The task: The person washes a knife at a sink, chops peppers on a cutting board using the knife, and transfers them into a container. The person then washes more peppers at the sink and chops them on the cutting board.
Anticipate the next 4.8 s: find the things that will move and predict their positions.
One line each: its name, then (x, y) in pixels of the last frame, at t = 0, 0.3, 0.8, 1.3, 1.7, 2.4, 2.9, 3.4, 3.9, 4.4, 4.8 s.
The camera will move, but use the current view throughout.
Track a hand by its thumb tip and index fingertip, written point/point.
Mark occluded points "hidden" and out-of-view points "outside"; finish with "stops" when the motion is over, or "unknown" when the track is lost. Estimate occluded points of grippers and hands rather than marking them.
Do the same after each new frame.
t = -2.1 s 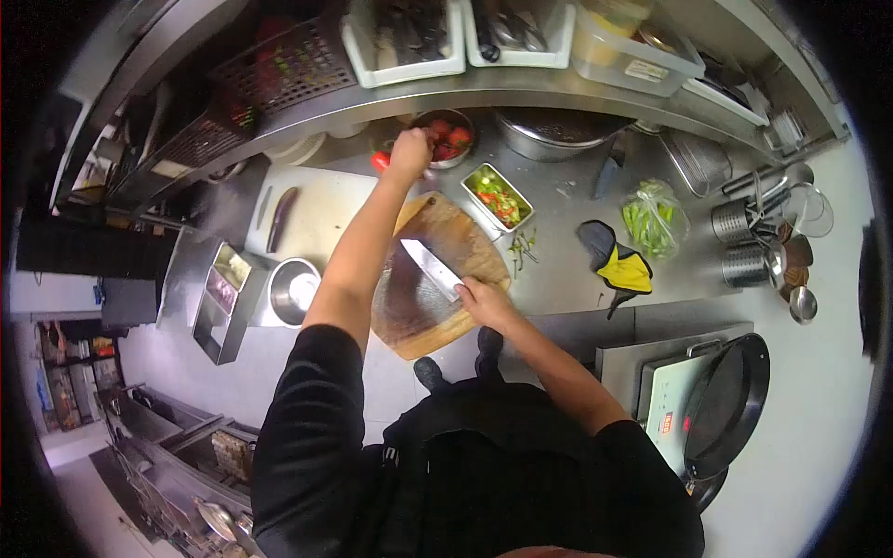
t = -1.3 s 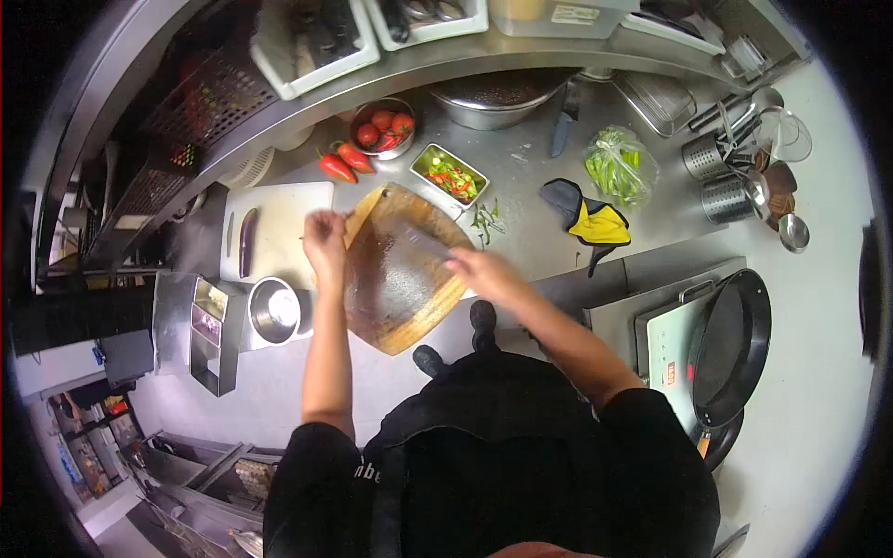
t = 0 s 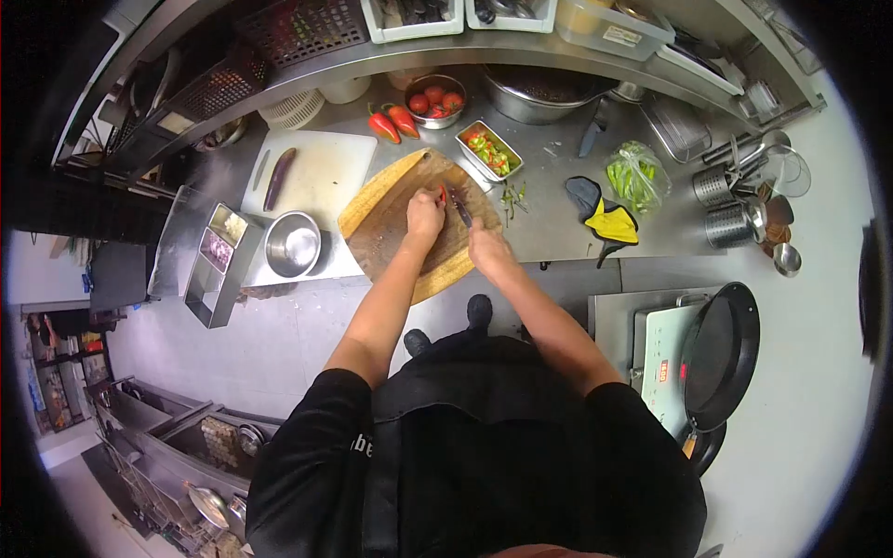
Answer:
large chef's knife with dark handle: (466, 216) (462, 216) (476, 217) (472, 219) (492, 194) (496, 193) (499, 192) (470, 230) (463, 219) (457, 208) (464, 212)
small red tomato: (438, 197) (436, 197) (428, 169) (473, 81) hidden hidden hidden hidden hidden hidden hidden
green chili pepper: hidden hidden hidden hidden hidden hidden (649, 178) (593, 136) (426, 204) (407, 197) (516, 178)
left hand: (442, 203)/(442, 193) (438, 199)/(441, 192) (428, 171)/(429, 164) (496, 87)/(489, 81) (658, 186)/(663, 187) (649, 187)/(651, 179) (654, 191)/(650, 190) (593, 144)/(593, 137) (422, 211)/(416, 207) (408, 201)/(403, 203) (513, 181)/(516, 180)
right hand: (474, 231)/(480, 230) (476, 235)/(479, 231) (485, 235)/(491, 234) (491, 238)/(492, 238) (523, 216)/(514, 205) (492, 222)/(492, 207) (537, 211)/(528, 193) (490, 232)/(489, 223) (470, 232)/(477, 234) (481, 219)/(483, 207) (652, 183)/(652, 183)

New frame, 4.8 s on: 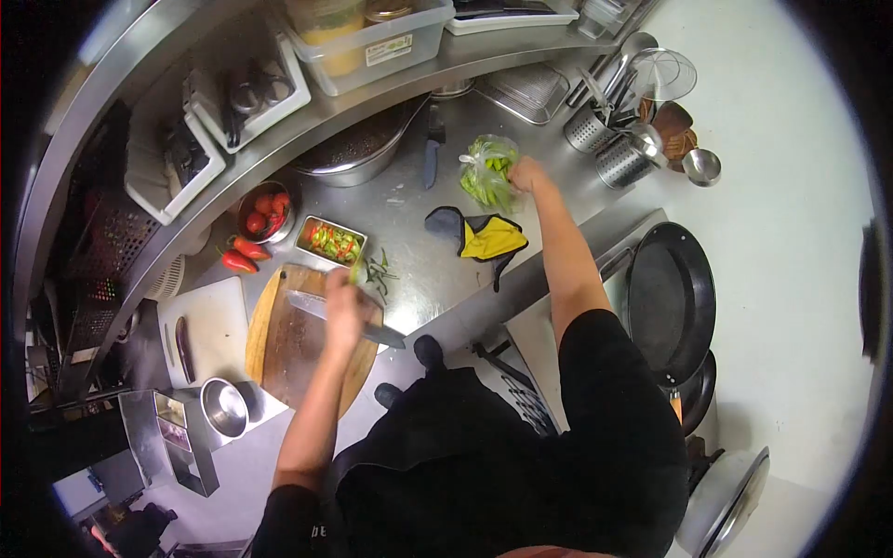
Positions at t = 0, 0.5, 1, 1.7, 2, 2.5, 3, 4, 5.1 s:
rectangular metal container of chopped peppers: (331, 243) (331, 243) (331, 243) (331, 243) (331, 243) (316, 228) stops
green chili pepper: (353, 276) hidden hidden (472, 204) (375, 262) (340, 265) (410, 348) (558, 493) (535, 442)
green chili pepper: hidden hidden hidden (525, 159) (521, 162) (376, 247) (370, 250) (535, 499) hidden
pile of green chili stems: (380, 273) (380, 273) (380, 273) (380, 273) (380, 273) (380, 273) (362, 266) (519, 503) hidden
left hand: (350, 284)/(356, 276) (499, 216)/(499, 205) (502, 221)/(509, 205) (472, 213)/(473, 205) (379, 265)/(379, 260) (339, 270)/(337, 263) (349, 270)/(347, 270) (542, 518)/(547, 510) (544, 448)/(545, 436)
right hand: (516, 171)/(516, 170) (511, 186)/(516, 178) (514, 173)/(520, 177) (530, 164)/(529, 167) (531, 173)/(526, 173) (382, 264)/(390, 245) (382, 267)/(376, 258) (544, 495)/(546, 487) (502, 475)/(500, 457)

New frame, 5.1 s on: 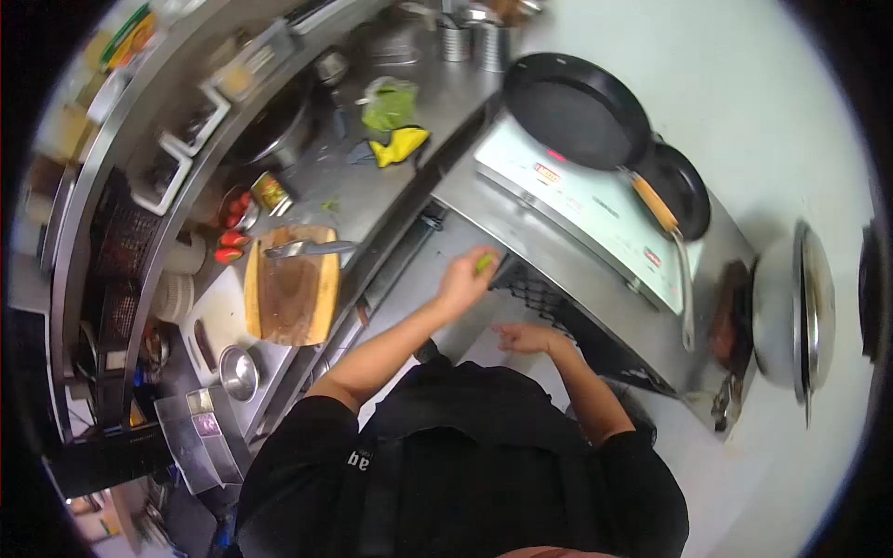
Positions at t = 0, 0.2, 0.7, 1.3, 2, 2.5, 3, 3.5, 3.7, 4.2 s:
green chili pepper: (483, 262) (369, 178) hidden hidden (376, 107) hidden hidden hidden hidden hidden
bunch of green chili peppers: hidden hidden hidden hidden (385, 105) (375, 111) (362, 120) (358, 116) (348, 124) (353, 137)
left hand: (495, 264)/(492, 253) (377, 178)/(379, 162) (379, 110)/(384, 91) (386, 127)/(393, 113) (381, 106)/(384, 103) (382, 106)/(384, 109) (357, 111)/(367, 112) (356, 110)/(362, 105) (346, 114)/(347, 108) (354, 125)/(358, 118)
right hand: (503, 347)/(497, 332) (437, 213)/(434, 206) (400, 91)/(393, 91) (402, 104)/(405, 95) (392, 102)/(396, 100) (396, 97)/(399, 96) (412, 106)/(414, 106) (367, 112)/(364, 104) (359, 119)/(358, 112) (365, 129)/(367, 132)

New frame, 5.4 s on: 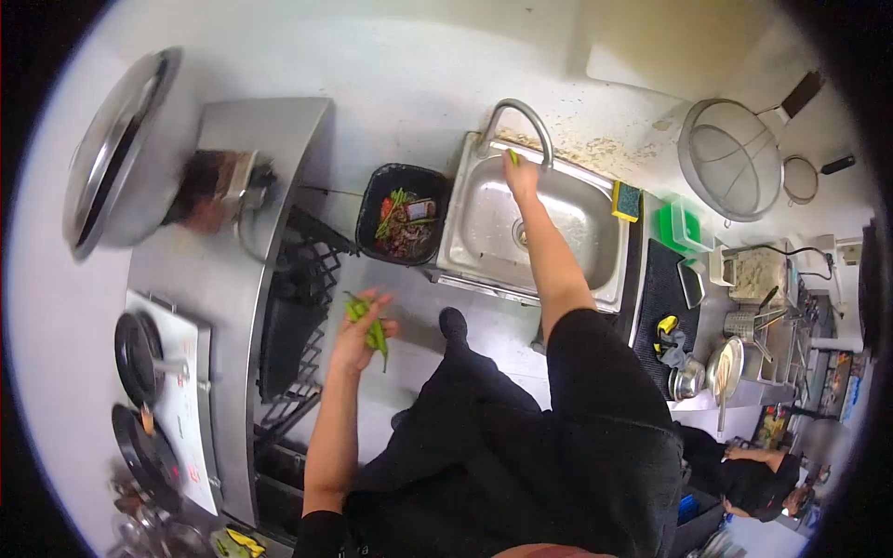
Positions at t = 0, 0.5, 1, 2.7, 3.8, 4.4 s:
bunch of green chili peppers: (370, 325) (479, 217) (502, 226) (531, 236) outside outside
left hand: (365, 303)/(371, 295) (489, 195)/(489, 197) (512, 187)/(507, 193) (459, 220)/(463, 198) outside outside
right hand: (502, 155)/(506, 163) (511, 146)/(503, 152) (506, 203)/(504, 207) (533, 246)/(528, 234) outside outside

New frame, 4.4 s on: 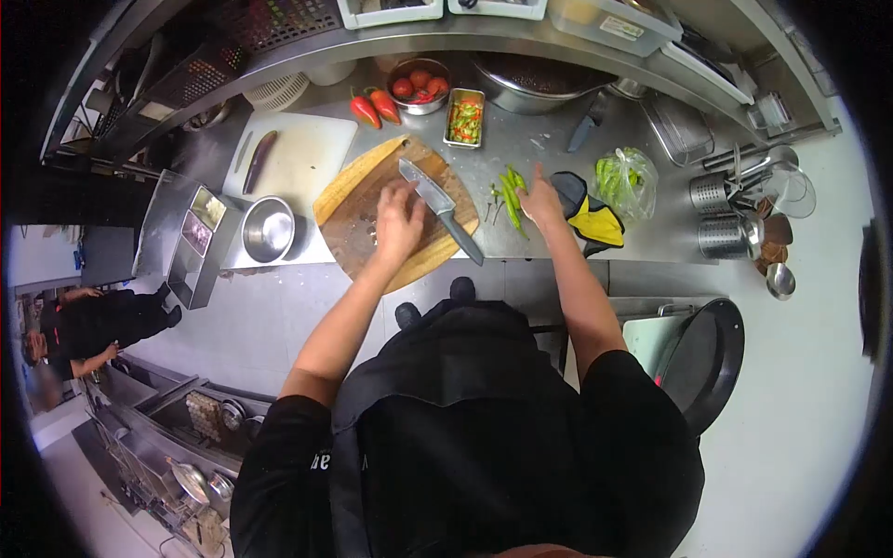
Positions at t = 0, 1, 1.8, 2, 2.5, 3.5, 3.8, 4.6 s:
green chili pepper: hidden (551, 182) (412, 198) (419, 192) stops
left hand: (423, 202)/(418, 188) (530, 181)/(536, 173) (406, 210)/(407, 194) (414, 203)/(415, 192) (424, 199)/(421, 178) (421, 190)/(419, 182) (420, 191)/(414, 182) (418, 194)/(413, 187)
right hand: (518, 193)/(537, 169) (436, 226)/(441, 211) (461, 222)/(468, 213) (460, 219)/(469, 213) (460, 227)/(462, 221) (454, 223)/(460, 222) (454, 228)/(457, 226) (451, 230)/(457, 232)

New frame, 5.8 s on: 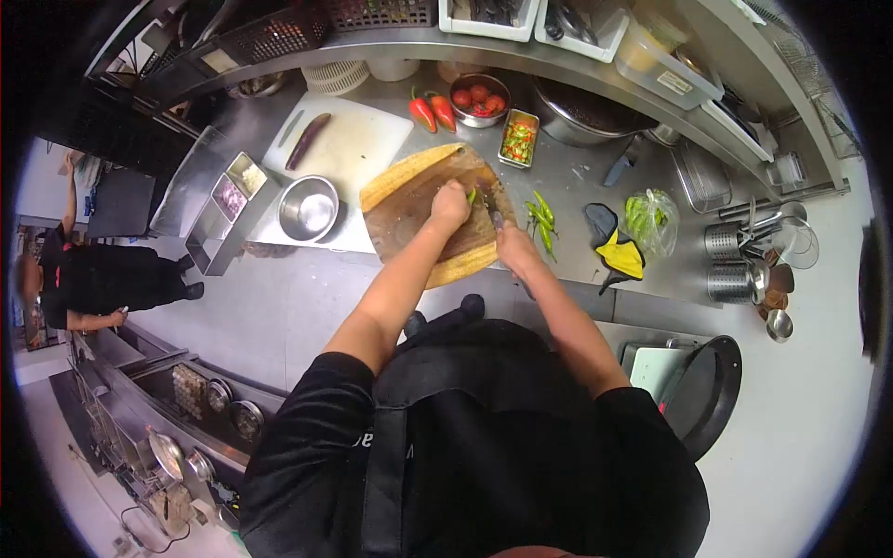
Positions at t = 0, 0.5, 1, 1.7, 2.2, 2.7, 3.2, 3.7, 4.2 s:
large chef's knife with dark handle: (495, 218) (486, 215) (491, 221) (488, 225) (488, 217) (491, 216) (481, 209) (486, 217) (478, 210)

